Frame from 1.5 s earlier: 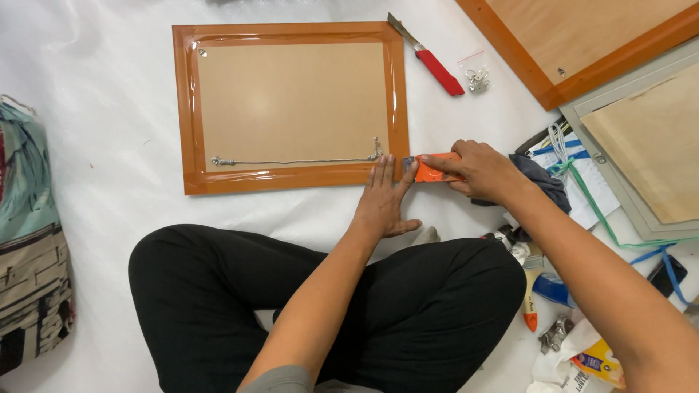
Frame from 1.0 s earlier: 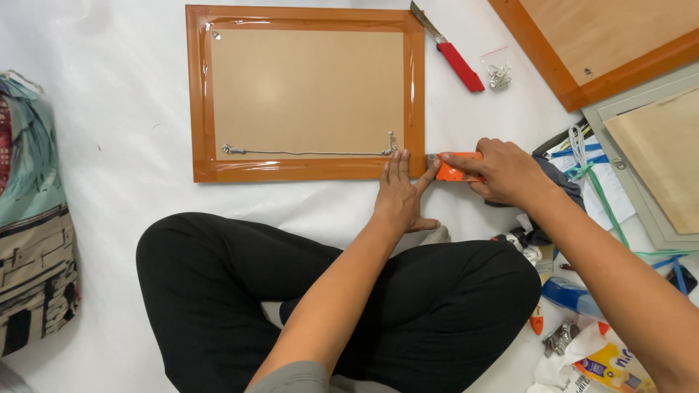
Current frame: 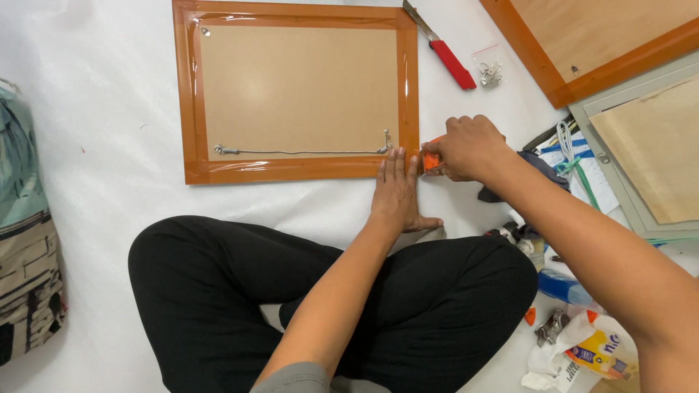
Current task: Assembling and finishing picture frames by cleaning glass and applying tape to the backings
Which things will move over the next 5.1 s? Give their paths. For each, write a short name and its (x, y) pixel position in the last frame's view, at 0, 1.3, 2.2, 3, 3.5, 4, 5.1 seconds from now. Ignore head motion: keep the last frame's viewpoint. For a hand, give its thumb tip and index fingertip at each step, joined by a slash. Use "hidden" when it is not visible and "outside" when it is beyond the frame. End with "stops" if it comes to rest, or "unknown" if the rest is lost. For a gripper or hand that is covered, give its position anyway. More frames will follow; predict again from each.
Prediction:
orange tape dispenser: (437, 160) (493, 156) (531, 147) stops
dark grey cloth: (541, 175) (541, 175) (541, 175) (541, 175) (541, 175) (647, 199) (378, 156)
left hand: (443, 223)/(414, 157) (422, 172)/(412, 150) (432, 172)/(432, 153) (456, 52)/(419, 21) (339, 131)/(323, 90) (201, 94)/(180, 75) (170, 172)/(147, 140)
right hand: (445, 169)/(431, 150) (500, 151)/(490, 125) (542, 70)/(525, 53) (579, 69)/(570, 56) (610, 152)/(621, 136) (682, 188)/(671, 178) (358, 185)/(365, 167)

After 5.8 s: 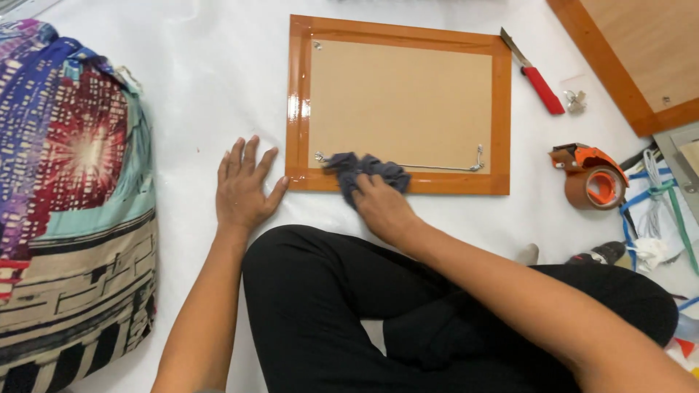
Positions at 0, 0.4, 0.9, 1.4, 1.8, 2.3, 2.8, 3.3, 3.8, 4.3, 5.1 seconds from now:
dark grey cloth: (366, 172) (520, 185) (507, 109) (504, 49) (447, 28) (313, 4) (302, 129) (342, 140) (431, 172) (509, 152) (483, 33)
left hand: (288, 178)/(276, 151) (290, 165)/(269, 149) (440, 203)/(438, 157) (442, 196)/(435, 161) (441, 196)/(433, 160) (442, 190)/(437, 157) (462, 186)/(458, 151) (455, 221)/(483, 232) (410, 123)/(401, 101) (420, 163)/(416, 125) (431, 156)/(418, 126)
right hand: (365, 200)/(360, 195) (525, 181)/(531, 164) (502, 133)/(506, 112) (498, 72)/(504, 54) (438, 56)/(441, 37) (302, 40)/(303, 15) (310, 166)/(301, 152) (353, 135)/(354, 123) (428, 199)/(422, 183) (502, 172)/(497, 155) (471, 53)/(470, 49)

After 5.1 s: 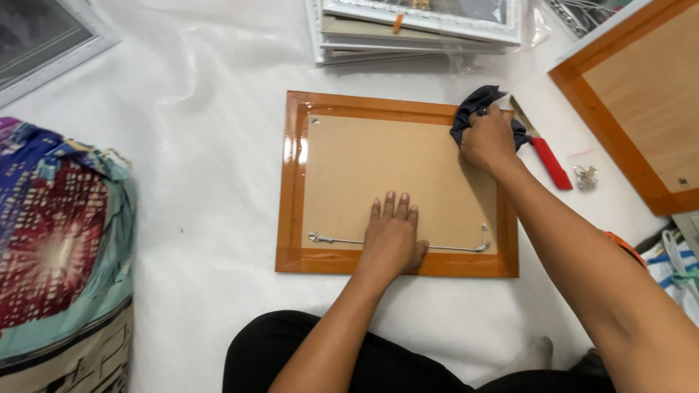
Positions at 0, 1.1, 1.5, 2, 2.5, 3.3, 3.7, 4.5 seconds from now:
dark grey cloth: (483, 115) (314, 159) (285, 231) (284, 223) (305, 97) (486, 206) (498, 337) (498, 337)
left hand: (426, 246)/(414, 209) (439, 225)/(429, 191) (451, 233)/(448, 199) (477, 315)/(469, 242) (457, 289)/(436, 222) (451, 287)/(430, 212) (392, 210)/(348, 169) (281, 187)/(274, 193)
right hand: (471, 131)/(469, 125) (314, 190)/(321, 179) (303, 255)/(294, 248) (302, 240)/(291, 233) (316, 108)/(312, 100) (496, 232)/(497, 233) (516, 303)/(514, 291) (488, 212)/(504, 209)

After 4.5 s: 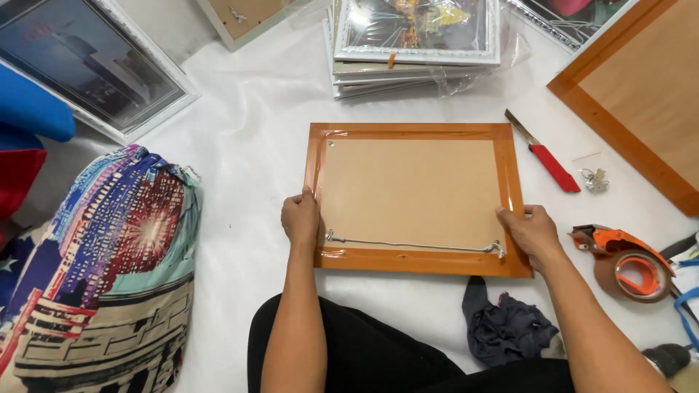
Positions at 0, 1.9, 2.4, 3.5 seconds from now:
picture frame with brown taped edges: (413, 196) hidden outside outside
left hand: (311, 191)/(309, 200) (373, 195)/(389, 182) (397, 214)/(396, 201) (552, 243)/(529, 195)

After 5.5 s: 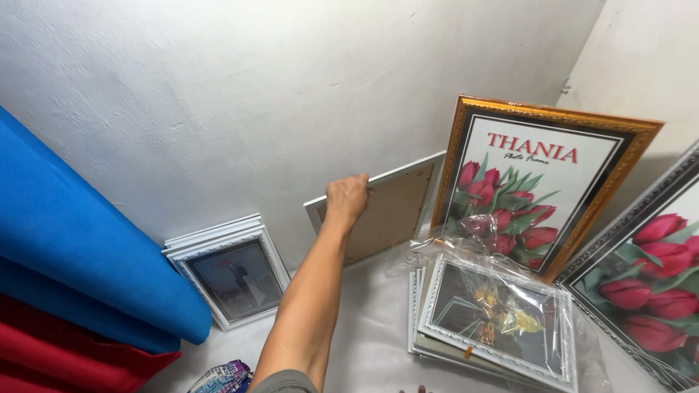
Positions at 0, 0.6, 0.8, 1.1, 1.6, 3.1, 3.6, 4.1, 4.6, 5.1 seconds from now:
pale grey-green picture frame: (382, 213) (333, 298) outside outside outside outside outside outside outside outside
left hand: (362, 186)/(359, 184) (218, 243)/(199, 240) outside/(212, 382) outside outside outside outside outside outside outside
right hand: outside/(386, 361) (458, 386)/(453, 355) outside outside outside outside outside outside outside outside

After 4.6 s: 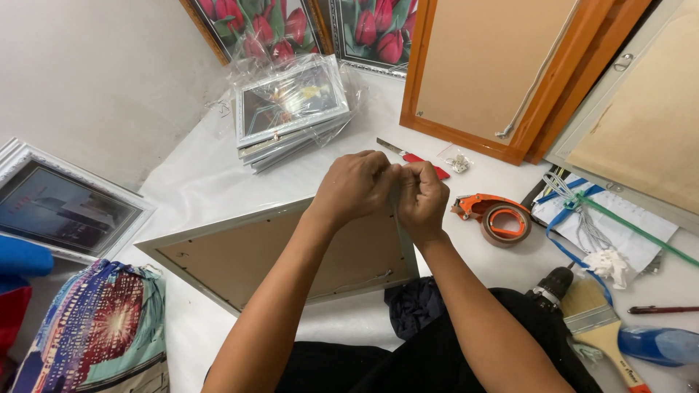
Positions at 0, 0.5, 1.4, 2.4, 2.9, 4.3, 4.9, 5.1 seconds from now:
pale grey-green picture frame: (284, 251) (283, 254) (281, 258) (243, 290) (177, 323) (238, 219) (201, 207) (213, 209)
left hand: (394, 170)/(385, 176) (400, 175)/(397, 180) (382, 169)/(381, 173) (117, 287)/(132, 279) (107, 294)/(127, 294) (76, 320)/(116, 280) (116, 282)/(114, 271) (112, 286)/(103, 274)
right hand: (404, 166)/(400, 176) (409, 164)/(404, 181) (402, 180)/(397, 170) (164, 259)/(151, 249) (82, 286)/(104, 285) (217, 168)/(244, 164) (327, 206)/(316, 202) (342, 202)/(333, 191)

